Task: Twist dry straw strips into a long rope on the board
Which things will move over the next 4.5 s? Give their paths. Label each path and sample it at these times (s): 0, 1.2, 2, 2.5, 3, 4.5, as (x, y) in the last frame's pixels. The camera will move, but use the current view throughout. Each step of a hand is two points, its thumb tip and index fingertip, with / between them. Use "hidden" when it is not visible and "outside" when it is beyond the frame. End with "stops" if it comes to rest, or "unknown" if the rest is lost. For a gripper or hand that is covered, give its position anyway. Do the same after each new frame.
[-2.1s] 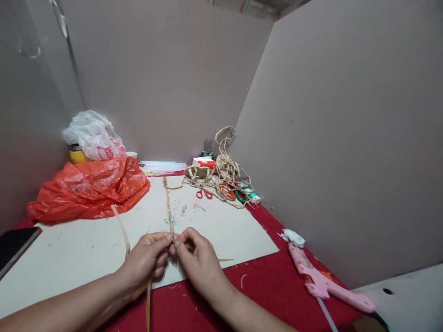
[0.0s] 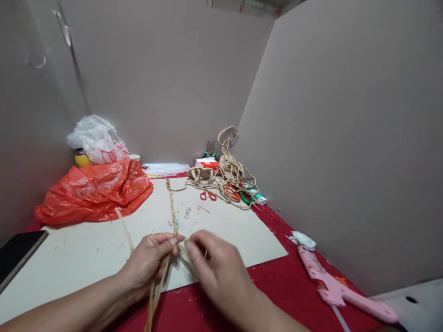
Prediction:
partly braided straw rope: (175, 227) (177, 232) (178, 234) (175, 236) stops
left hand: (181, 239)/(181, 248) (177, 249)/(176, 247) (172, 243)/(170, 236) (177, 252)/(176, 264) (179, 251)/(172, 264) (177, 253)/(174, 268)
right hand: (184, 248)/(181, 249) (178, 250)/(179, 261) (173, 252)/(174, 260) (176, 257)/(176, 268) (183, 256)/(186, 268) (172, 251)/(184, 265)

